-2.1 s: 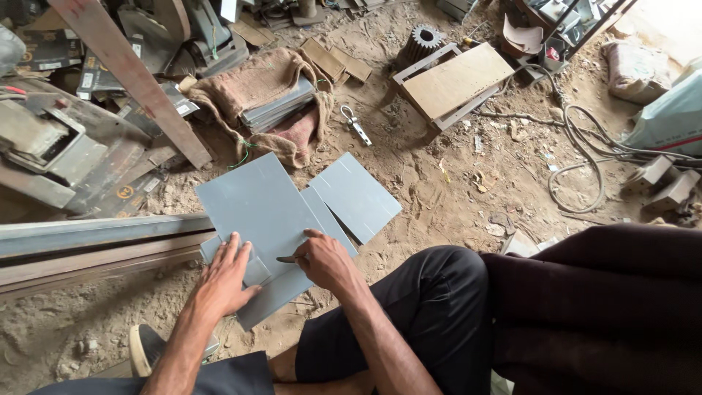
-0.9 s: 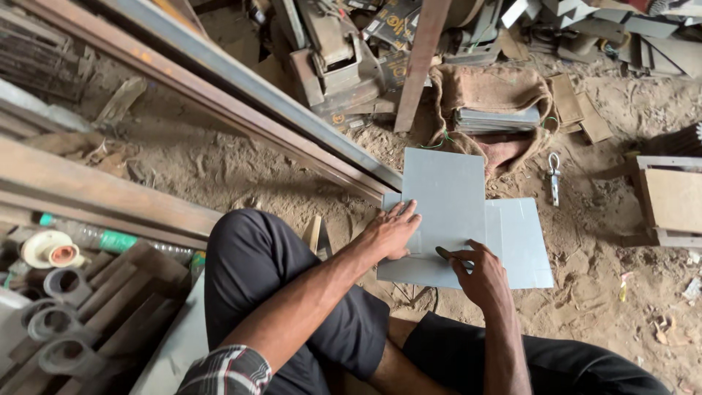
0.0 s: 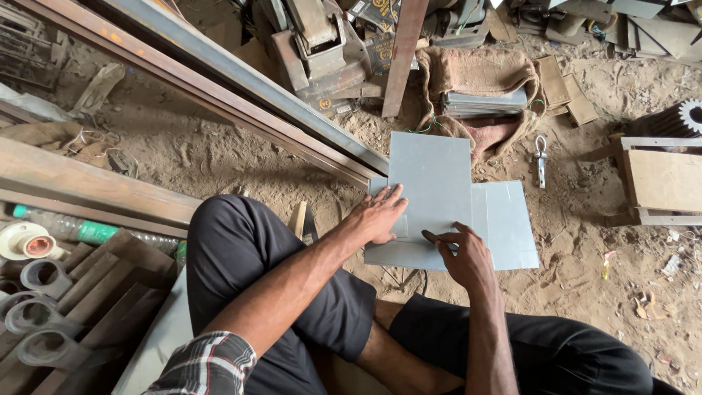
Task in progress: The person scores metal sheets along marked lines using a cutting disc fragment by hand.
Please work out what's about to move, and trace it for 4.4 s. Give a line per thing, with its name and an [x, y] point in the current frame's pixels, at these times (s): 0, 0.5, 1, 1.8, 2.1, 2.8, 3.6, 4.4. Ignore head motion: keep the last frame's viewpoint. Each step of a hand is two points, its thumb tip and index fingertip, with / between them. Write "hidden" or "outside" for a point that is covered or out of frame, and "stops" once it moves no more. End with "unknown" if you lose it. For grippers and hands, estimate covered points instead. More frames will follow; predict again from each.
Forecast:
left hand: [390, 240]/[402, 197] [390, 241]/[402, 198] [390, 241]/[402, 198] [389, 240]/[401, 198] [390, 240]/[401, 198] [389, 240]/[399, 200] [390, 220]/[387, 203] [388, 217]/[385, 206]

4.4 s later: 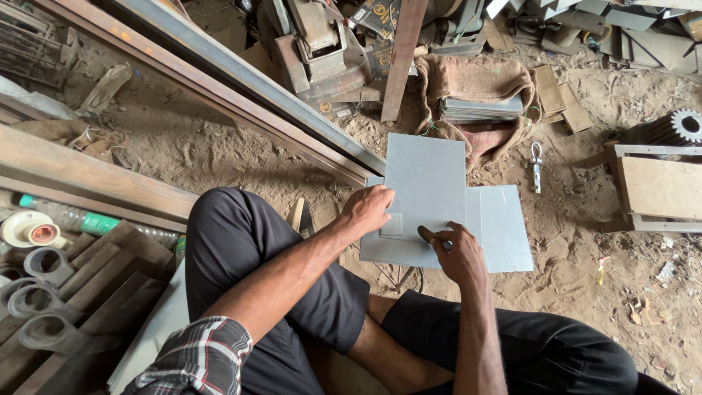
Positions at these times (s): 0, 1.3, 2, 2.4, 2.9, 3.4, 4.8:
green and orange cutting disc fragment: [428, 234] [441, 224] stops
left hand: [385, 215]/[382, 205] [373, 205]/[383, 196] [367, 213]/[379, 197] [368, 217]/[380, 196] [374, 227]/[380, 194] stops
right hand: [433, 241]/[435, 237] [387, 237]/[391, 215] [385, 239]/[389, 213] [386, 238]/[390, 213] stops

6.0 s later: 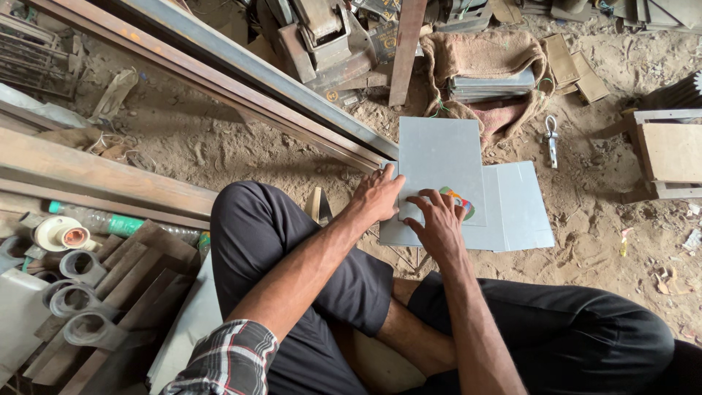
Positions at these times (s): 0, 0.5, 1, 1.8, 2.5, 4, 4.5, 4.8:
green and orange cutting disc fragment: [458, 205] [457, 203] [457, 202] [457, 202] [455, 200] [431, 200] [432, 194] [432, 202]
left hand: [394, 211]/[394, 180] [393, 210]/[394, 179] [395, 211]/[395, 181] [393, 209]/[393, 182] [409, 210]/[399, 170] [412, 206]/[398, 193] [413, 211]/[389, 195] [415, 203]/[401, 193]
right hand: [405, 224]/[410, 200] [407, 224]/[411, 197] [410, 223]/[414, 197] [411, 222]/[414, 197] [455, 210]/[476, 191] [426, 204]/[431, 209] [428, 201]/[431, 212] [429, 206]/[433, 216]

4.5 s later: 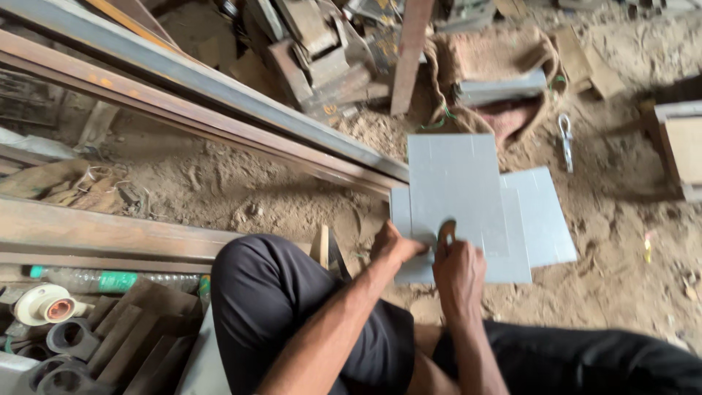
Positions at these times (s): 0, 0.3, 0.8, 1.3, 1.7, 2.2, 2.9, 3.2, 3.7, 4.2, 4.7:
green and orange cutting disc fragment: [446, 236] [447, 245] [445, 235] [445, 225] [447, 239] [449, 234] [428, 225] [415, 228] [419, 229] [407, 231] [412, 235]
left hand: [425, 250]/[397, 230] [427, 241]/[410, 227] [423, 246]/[409, 238] [424, 248]/[386, 223] [429, 252]/[396, 231] [425, 251]/[389, 234] [422, 251]/[409, 238] [422, 252]/[410, 235] [425, 252]/[415, 236] [420, 254]/[407, 243] [422, 256]/[405, 243]
right hand: [443, 244]/[447, 256] [445, 251]/[449, 260] [441, 246]/[444, 253] [442, 237]/[443, 244] [443, 253]/[446, 258] [449, 243]/[454, 245] [439, 231]/[438, 226] [426, 229]/[427, 227] [429, 233]/[431, 232] [418, 236]/[418, 231] [426, 241]/[425, 234]

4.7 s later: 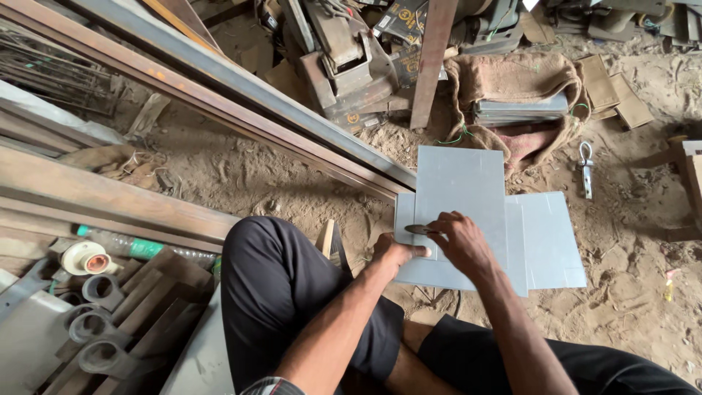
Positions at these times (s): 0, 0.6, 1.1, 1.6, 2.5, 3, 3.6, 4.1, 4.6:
green and orange cutting disc fragment: [418, 229] [435, 229] [440, 209] [494, 212] [411, 219] [403, 211] [410, 205] [425, 206] [374, 151]
grey rectangular metal sheet: [461, 202] [461, 202] [461, 202] [461, 202] [449, 203] [452, 202] [457, 197] [484, 234] [428, 200]
small square metal template: [426, 248] [429, 247] [413, 240] [406, 204] [487, 251] [473, 254] [461, 256] hidden hidden
left hand: [427, 255]/[413, 242] [432, 253]/[423, 241] [417, 248]/[407, 239] [400, 210]/[399, 205] [409, 220]/[407, 223] [401, 213]/[398, 214] [407, 208]/[398, 206] [420, 205]/[415, 205] [371, 164]/[372, 162]
right hand: [430, 236]/[431, 230] [444, 237]/[445, 230] [442, 224]/[444, 219] [493, 224]/[511, 199] [496, 254]/[485, 247] [476, 257]/[465, 249] [460, 251]/[456, 247] [523, 237]/[595, 213] [403, 198]/[406, 190]

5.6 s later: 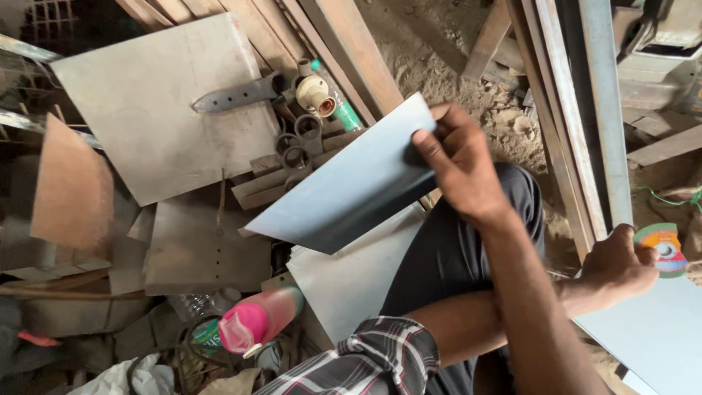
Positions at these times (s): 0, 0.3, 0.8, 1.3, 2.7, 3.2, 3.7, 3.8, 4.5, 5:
green and orange cutting disc fragment: [661, 250] [654, 257] [660, 260] [638, 284] [625, 316] [615, 307] [608, 303] [605, 304] [603, 301] [598, 295]
grey rectangular metal sheet: [346, 181] [336, 212] [348, 252] [348, 263] [348, 263] [348, 263] [348, 263] hidden hidden hidden
left hand: [662, 251]/[635, 237] [655, 256]/[631, 243] [653, 261]/[629, 250] [629, 287]/[617, 279] [627, 324]/[608, 300] [615, 312]/[597, 298] [611, 308]/[603, 299] [607, 308]/[599, 298] [603, 303]/[592, 299] [596, 299]/[587, 291]
right hand: [415, 136]/[419, 135] [391, 164]/[398, 151] [406, 197]/[404, 184] [515, 224]/[511, 193] outside outside [643, 387]/outside [638, 388]/[678, 394] [658, 390]/outside [647, 385]/outside

